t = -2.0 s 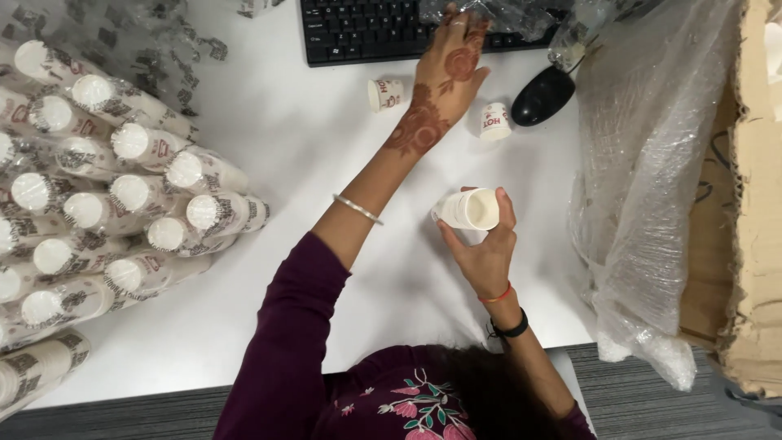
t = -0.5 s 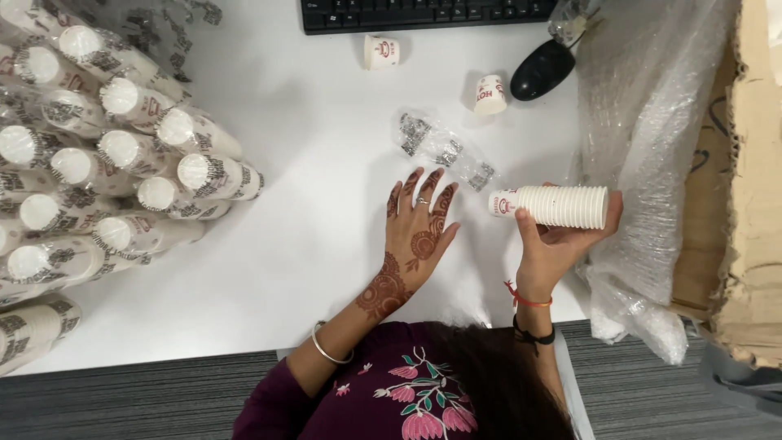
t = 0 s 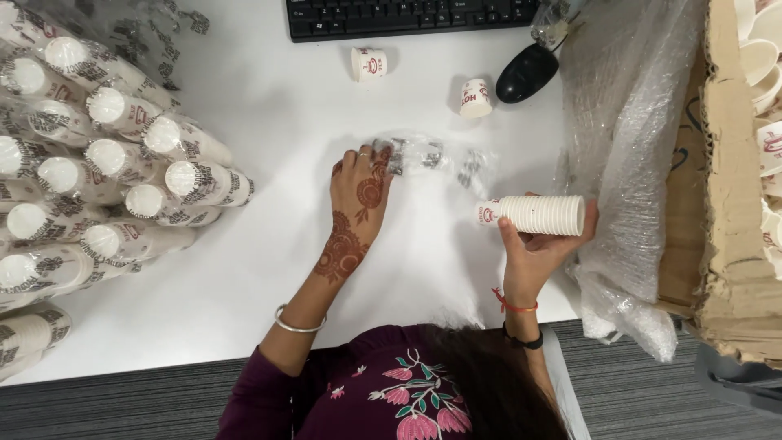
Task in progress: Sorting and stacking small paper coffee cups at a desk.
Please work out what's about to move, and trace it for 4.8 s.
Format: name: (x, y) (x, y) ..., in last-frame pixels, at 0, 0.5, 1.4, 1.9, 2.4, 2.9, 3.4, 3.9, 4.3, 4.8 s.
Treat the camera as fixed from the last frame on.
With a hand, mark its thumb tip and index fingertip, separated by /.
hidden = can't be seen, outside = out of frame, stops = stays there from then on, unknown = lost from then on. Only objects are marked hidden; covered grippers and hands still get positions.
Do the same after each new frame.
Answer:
stack of white paper cups: (533, 215) (479, 206) (496, 177) (496, 177) (496, 177) (496, 177) (496, 177) (496, 177) (496, 177) (503, 169)
clear printed plastic sleeve: (434, 160) (418, 180) (414, 186) (376, 200) (369, 192) (359, 178) (381, 227) (393, 205) (374, 170) (378, 146)
left hand: (381, 172)/(383, 144) (374, 215)/(378, 190) (368, 217)/(361, 205) (359, 239)/(343, 234) (361, 239)/(353, 217) (359, 225)/(358, 220) (359, 233)/(353, 211) (295, 190)/(291, 175) (407, 252)/(397, 218) (393, 210)/(395, 200)
right hand: (505, 220)/(597, 207) (458, 219)/(529, 167) (468, 215)/(540, 190) (408, 222)/(407, 217) (383, 234)/(382, 218) (392, 227)/(399, 223) (408, 225)/(397, 194) (434, 208)/(435, 200) (455, 209)/(453, 200) (479, 181)/(525, 144)

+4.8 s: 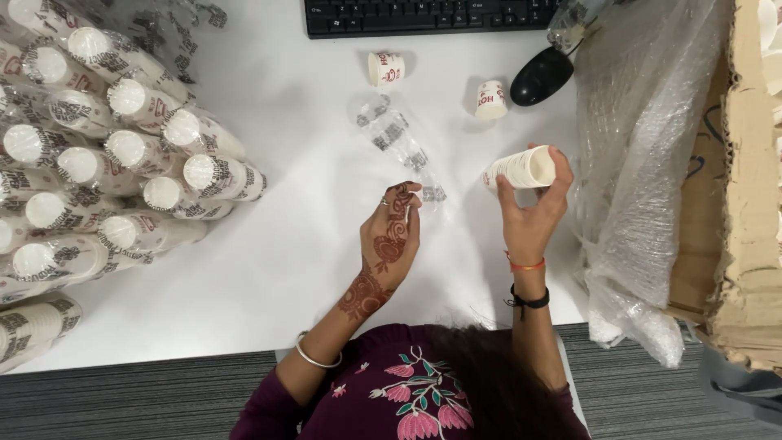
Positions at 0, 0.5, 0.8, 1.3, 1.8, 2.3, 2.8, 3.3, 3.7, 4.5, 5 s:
stack of white paper cups: (522, 170) (503, 198) (493, 200) (485, 200) (466, 207) (454, 205) (428, 164) (409, 183) (409, 200) (425, 220) (422, 218)
clear printed plastic sleeve: (401, 144) (387, 123) (397, 133) (398, 130) (374, 124) (373, 110) (422, 152) (413, 187) (412, 199) (427, 218) (422, 218)
left hand: (412, 207)/(415, 198) (408, 186)/(411, 163) (420, 189)/(425, 161) (416, 199)/(437, 160) (407, 196)/(435, 149) (402, 201)/(434, 154) (424, 238)/(463, 207) (412, 207)/(418, 168) (412, 203)/(403, 144) (432, 232)/(423, 200) (428, 242)/(409, 198)
right hand: (498, 181)/(545, 146) (530, 197)/(519, 184) (506, 204)/(514, 189) (489, 211)/(515, 195) (462, 235)/(476, 214) (452, 233)/(468, 207) (426, 227)/(430, 193) (428, 228)/(434, 195) (427, 200)/(422, 170) (443, 216)/(438, 208) (443, 237)/(426, 220)

